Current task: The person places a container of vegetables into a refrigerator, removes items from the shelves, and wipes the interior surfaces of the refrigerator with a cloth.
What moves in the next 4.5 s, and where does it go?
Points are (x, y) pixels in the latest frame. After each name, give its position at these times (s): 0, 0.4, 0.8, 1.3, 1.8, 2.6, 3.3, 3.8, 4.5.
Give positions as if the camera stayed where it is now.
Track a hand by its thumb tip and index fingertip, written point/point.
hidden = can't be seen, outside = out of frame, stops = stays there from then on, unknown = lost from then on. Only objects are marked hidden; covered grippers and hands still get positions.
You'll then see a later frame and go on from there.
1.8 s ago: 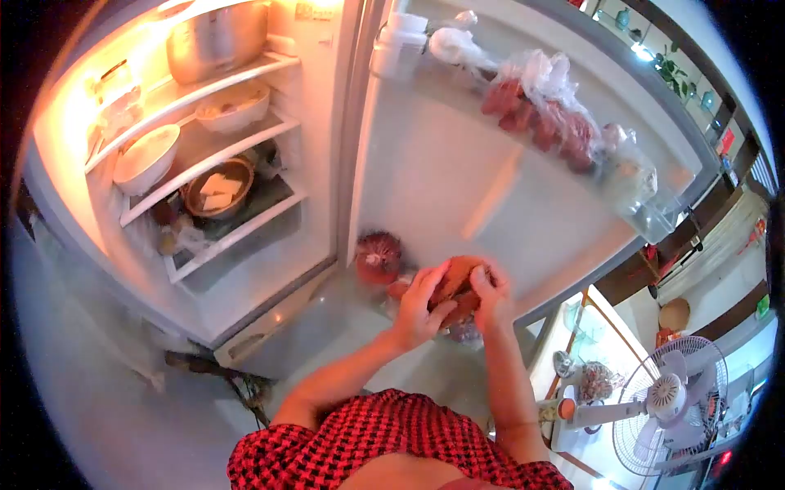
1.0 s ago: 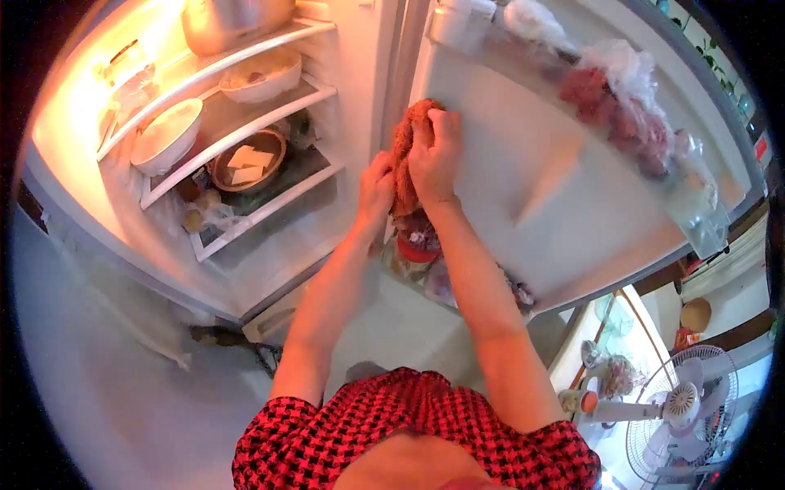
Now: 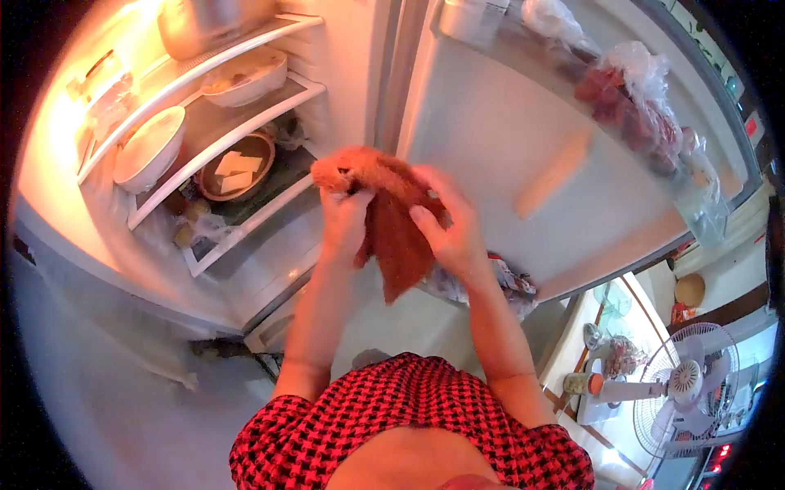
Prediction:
orange-brown cloth: (390, 218) (423, 127) (424, 135) (424, 149) (544, 257) (610, 232) (491, 233) (520, 215) (585, 213)
clear plastic door bin with bagged food: (607, 110) (607, 110) (607, 110) (607, 110) (607, 110) (618, 116) (619, 128) (617, 123) (625, 131)
refrigerator door: (552, 171) (552, 171) (554, 162) (548, 172) (586, 178) (586, 167) (591, 176) (593, 180) (611, 185)
left hand: (382, 186)/(381, 162) (442, 125)/(434, 113) (431, 125)/(429, 119) (430, 137)/(424, 127) (550, 255)/(547, 220) (598, 96)/(630, 68) (600, 112)/(628, 92) (601, 110)/(633, 93) (595, 102)/(637, 86)
right hand: (420, 207)/(418, 177) (676, 275)/(689, 270) (674, 242)/(670, 224) (673, 254)/(673, 239) (581, 302)/(597, 246) (657, 182)/(660, 168) (507, 123)/(507, 100) (558, 119)/(559, 105) (619, 137)/(625, 111)

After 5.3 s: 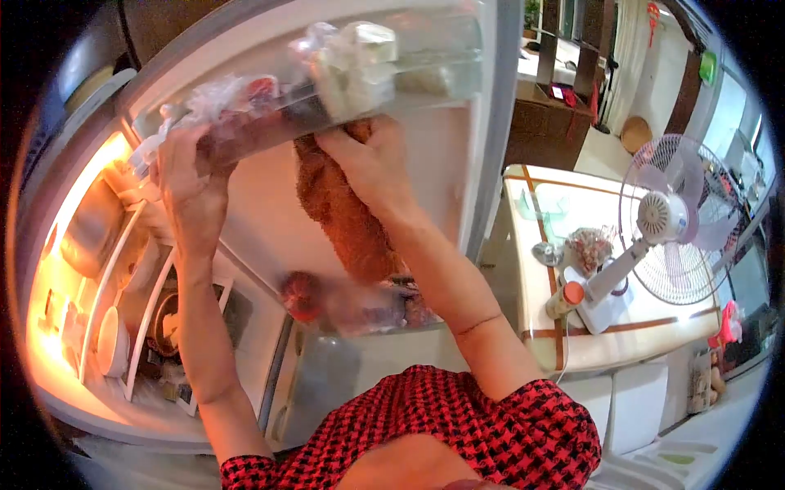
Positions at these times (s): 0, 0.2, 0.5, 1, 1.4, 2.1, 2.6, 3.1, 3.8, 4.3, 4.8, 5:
orange-brown cloth: (343, 208) (379, 209) (375, 211) (396, 205) (393, 201) (419, 193) (474, 211) (478, 195) (476, 197) (473, 180) (463, 151) (460, 146)
clear plastic door bin with bagged food: (294, 108) (280, 105) (261, 111) (276, 129) (286, 113) (262, 117) (285, 137) (308, 132) (297, 117) (303, 110) (313, 94) (314, 99)
refrigerator door: (325, 165) (318, 169) (309, 181) (314, 181) (314, 166) (312, 181) (317, 191) (330, 175) stops
left hand: (231, 154)/(212, 125) (228, 156)/(209, 130) (215, 165)/(196, 143) (219, 162)/(201, 148) (227, 160)/(212, 135) (225, 158)/(212, 132) (214, 165)/(223, 136) (207, 174)/(171, 151) (184, 179)/(139, 162) (180, 172)/(139, 159) (187, 162)/(147, 143) (184, 160)/(147, 143)
right hand: (320, 133)/(321, 110) (363, 136)/(369, 114) (362, 114)/(360, 98) (367, 122)/(365, 98) (372, 111)/(370, 91) (393, 120)/(375, 105) (443, 167)/(451, 131) (464, 123)/(467, 68) (462, 109)/(473, 57) (451, 101)/(471, 53) (444, 83)/(471, 44) (448, 84)/(471, 42)

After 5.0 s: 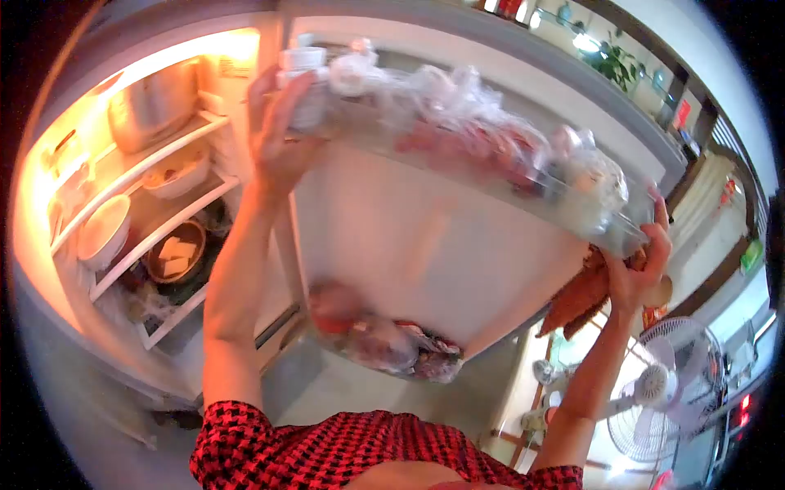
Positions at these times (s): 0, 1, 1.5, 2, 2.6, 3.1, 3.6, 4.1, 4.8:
orange-brown cloth: (585, 292) (574, 308) (587, 311) (598, 341) (608, 357) (608, 338) (604, 309) (599, 288) (598, 282)
clear plastic door bin with bagged food: (472, 153) (502, 204) (502, 192) (509, 210) (560, 232) (535, 213) (540, 198) (540, 190) (530, 197)
refrigerator door: (439, 214) (439, 214) (439, 214) (439, 214) (439, 214) (434, 232) (431, 225) (429, 219) (439, 225)
left hand: (325, 122)/(312, 75) (322, 131)/(304, 92) (307, 129)/(294, 86) (308, 132)/(278, 88) (509, 207)/(544, 184) (506, 211)/(536, 203) (513, 202)/(546, 197) (515, 195)/(551, 183) (499, 201)/(537, 188)
right hand: (604, 237)/(642, 222) (600, 256)/(642, 237) (604, 259)/(647, 241) (600, 288)/(650, 271) (608, 290)/(660, 268) (640, 271)/(661, 252) (631, 246)/(639, 219) (624, 231)/(631, 205) (623, 224)/(627, 197)

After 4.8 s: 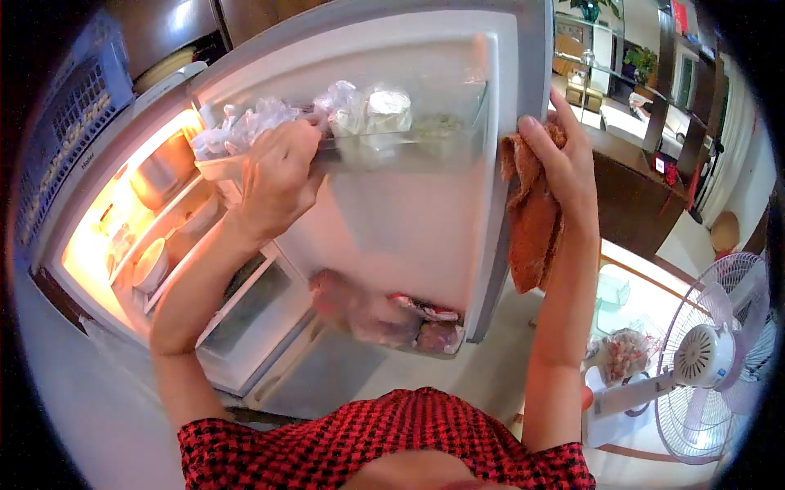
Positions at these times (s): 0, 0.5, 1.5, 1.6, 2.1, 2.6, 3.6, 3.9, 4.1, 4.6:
orange-brown cloth: (534, 211) (515, 219) (517, 245) (519, 245) (528, 245) (516, 244) (472, 273) (409, 193) (405, 201) (354, 156)
clear plastic door bin with bagged food: (337, 145) (333, 124) (298, 153) (285, 152) (266, 156) (280, 129) (289, 129) (278, 128) (275, 133) (290, 116)
refrigerator door: (368, 198) (372, 185) (382, 193) (381, 191) (386, 187) (376, 181) (352, 175) stops
left hand: (315, 162)/(316, 137) (319, 137)/(324, 108) (314, 164)/(320, 133) (291, 163)/(278, 138) (265, 160)/(255, 142) (267, 139)/(255, 117) (269, 140)/(251, 114) (265, 140)/(250, 118) (265, 141)/(253, 119) (286, 123)/(282, 103)
right hand: (527, 120)/(542, 87) (520, 133)/(534, 105) (526, 150)/(533, 131) (532, 153)/(543, 134) (540, 156)/(546, 145) (533, 150)/(545, 139) (496, 245)/(503, 226) (426, 176)/(436, 138) (429, 159)/(428, 119) (314, 146)/(314, 118)

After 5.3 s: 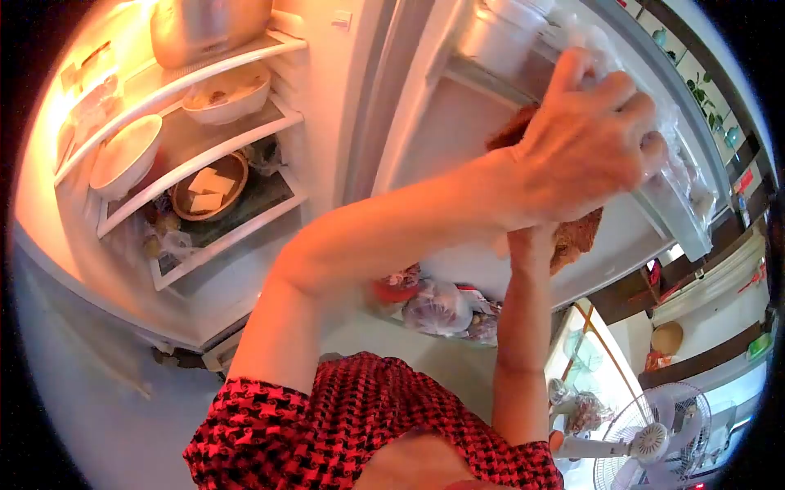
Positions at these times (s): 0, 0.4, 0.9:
orange-brown cloth: (570, 233) (433, 95) (427, 92)
right hand: (519, 158)/(538, 134) (451, 101)/(464, 75) (452, 100)/(463, 72)

